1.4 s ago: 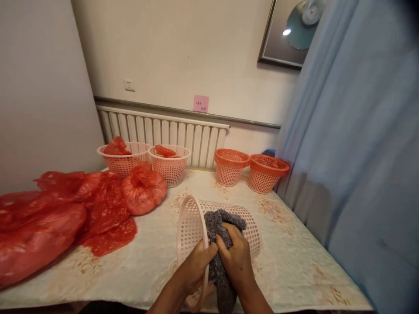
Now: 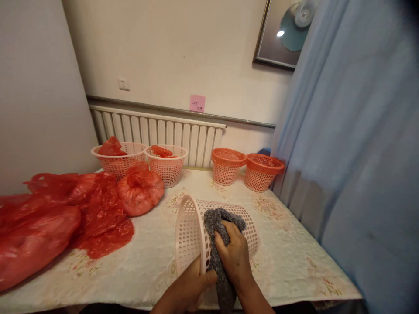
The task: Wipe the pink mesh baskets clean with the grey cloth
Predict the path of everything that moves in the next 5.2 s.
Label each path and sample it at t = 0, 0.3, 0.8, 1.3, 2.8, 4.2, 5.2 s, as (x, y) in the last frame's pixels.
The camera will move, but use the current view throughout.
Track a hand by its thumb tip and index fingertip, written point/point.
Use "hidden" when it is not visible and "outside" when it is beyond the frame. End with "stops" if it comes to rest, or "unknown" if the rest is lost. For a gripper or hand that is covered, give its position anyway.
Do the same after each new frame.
pink mesh basket: (211, 237) (211, 234) (211, 229) (211, 235) (210, 234) stops
grey cloth: (221, 244) (232, 243) (241, 251) (222, 240) (219, 245) (242, 255) (247, 232)
left hand: (221, 272)/(225, 248) (221, 252)/(223, 233) (218, 254)/(224, 241) (216, 282)/(223, 261) (217, 274)/(221, 253) (220, 262)/(222, 241) (214, 277)/(218, 254)
right hand: (221, 233)/(218, 222) (232, 229)/(231, 219) (245, 237)/(249, 231) (221, 224)/(220, 214) (216, 245)/(215, 232) (246, 238)/(248, 231) (246, 211)/(246, 206)

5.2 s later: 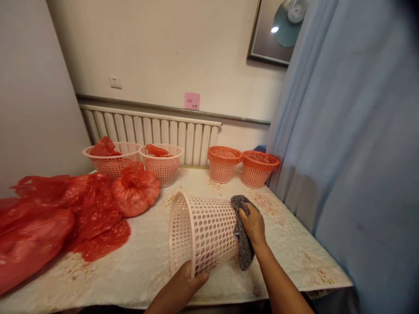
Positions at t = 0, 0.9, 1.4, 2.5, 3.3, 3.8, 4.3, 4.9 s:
pink mesh basket: (204, 234) (204, 236) (203, 241) (209, 232) (211, 233) stops
grey cloth: (243, 229) (208, 236) (212, 244) (212, 238) (253, 252) (244, 233) (236, 221) (244, 230)
left hand: (210, 273)/(214, 251) (208, 284)/(214, 268) (206, 241)/(209, 223) (211, 274)/(216, 253) (208, 282)/(215, 260) (206, 284)/(213, 260) (204, 265)/(205, 250) (200, 244)/(202, 233)
right hand: (241, 208)/(242, 203) (205, 221)/(205, 210) (211, 230)/(209, 219) (209, 223)/(208, 211) (262, 231)/(259, 233) (244, 215)/(244, 209) (228, 212)/(227, 202) (245, 217)/(246, 209)

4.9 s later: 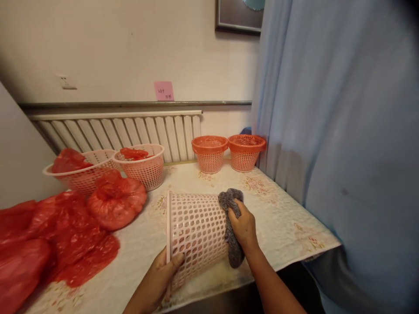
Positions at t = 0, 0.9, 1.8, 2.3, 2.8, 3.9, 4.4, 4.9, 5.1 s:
grey cloth: (232, 222) (195, 234) (234, 227) (228, 232) (202, 229) (216, 234) (203, 229) (229, 221) (226, 226)
left hand: (183, 251)/(187, 235) (186, 265)/(192, 258) (188, 278)/(195, 262) (188, 247)/(191, 237) (186, 252)/(187, 241) (181, 254)/(184, 247) (182, 257)/(185, 249) stops
right hand: (232, 209)/(232, 199) (187, 255)/(178, 236) (235, 209)/(235, 201) (226, 223)/(226, 210) (196, 225)/(191, 210) (212, 237)/(207, 223) (197, 222)/(194, 208) (228, 200)/(229, 194) (226, 211)/(229, 202)

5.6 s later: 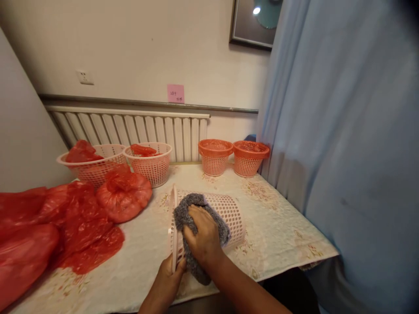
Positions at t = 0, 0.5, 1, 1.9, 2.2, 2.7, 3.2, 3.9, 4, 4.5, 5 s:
pink mesh basket: (204, 225) (200, 228) (203, 230) (203, 229) (202, 229) (203, 228) (205, 227) (202, 228) (202, 229) (201, 235) (202, 230)
grey cloth: (198, 229) (232, 220) (236, 225) (236, 228) (236, 228) (236, 232) (215, 239) (227, 221) (230, 222) (232, 230) (231, 233)
left hand: (188, 253)/(193, 244) (187, 261)/(192, 255) (190, 251)/(191, 241) (186, 241)/(188, 236) (185, 243)/(188, 237) (185, 243)/(188, 238) (185, 240)/(190, 236) (185, 247)/(188, 243) (185, 248)/(188, 243) (187, 234)/(190, 229) (185, 234)/(188, 228)
right hand: (189, 226)/(185, 212) (227, 197)/(225, 194) (234, 203)/(232, 199) (236, 209)/(235, 201) (236, 208)/(236, 202) (242, 211)/(245, 207) (211, 239)/(211, 225) (219, 203)/(217, 195) (225, 199)/(223, 195) (230, 211)/(229, 202) (229, 222)/(231, 210)

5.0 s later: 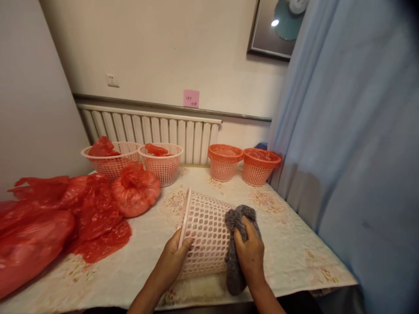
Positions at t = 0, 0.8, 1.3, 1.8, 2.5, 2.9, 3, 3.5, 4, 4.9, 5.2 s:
pink mesh basket: (209, 234) (207, 229) (207, 230) (209, 224) (205, 225) (207, 227) (207, 228) (200, 231) (205, 227) stops
grey cloth: (239, 242) (237, 228) (239, 240) (211, 246) (237, 234) (206, 245) (204, 242) (228, 225) (237, 227) (221, 235) (203, 234)
left hand: (193, 235)/(196, 230) (198, 251)/(200, 244) (198, 243)/(197, 236) (197, 241)/(197, 241) (197, 248)/(196, 244) (196, 256)/(198, 251) (195, 259)/(198, 251) (196, 268)/(199, 264) (194, 260)/(197, 249) (197, 248)/(200, 241) (195, 253)/(201, 239)
right hand: (237, 230)/(239, 217) (236, 210)/(235, 201) (243, 236)/(246, 223) (210, 256)/(207, 237) (243, 217)/(244, 208) (204, 250)/(201, 234) (201, 245)/(196, 230) (226, 207)/(223, 200) (239, 209)/(238, 203) (220, 227)/(221, 215) (198, 229)/(193, 215)

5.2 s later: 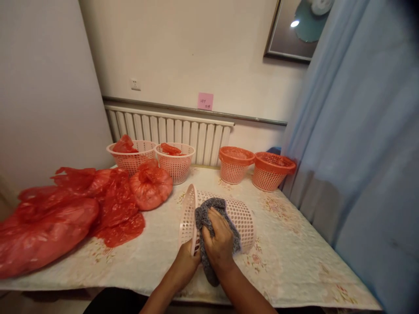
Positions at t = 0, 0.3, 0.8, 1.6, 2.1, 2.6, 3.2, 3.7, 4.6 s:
grey cloth: (213, 230) (222, 224) (250, 231) (223, 238) (227, 230) (252, 241) (239, 244) (215, 232) (252, 247)
left hand: (205, 248)/(211, 236) (206, 252)/(209, 243) (208, 256)/(210, 247) (208, 239)/(210, 236) (206, 250)/(208, 245) (206, 252)/(207, 245) (209, 238)/(209, 238) (207, 247)/(210, 241) (204, 251)/(207, 245)
right hand: (209, 226)/(205, 211) (219, 212)/(217, 200) (252, 209)/(250, 204) (220, 236)/(218, 222) (224, 214)/(222, 203) (257, 221)/(256, 214) (239, 238)/(240, 224) (211, 218)/(206, 204) (258, 229)/(259, 220)

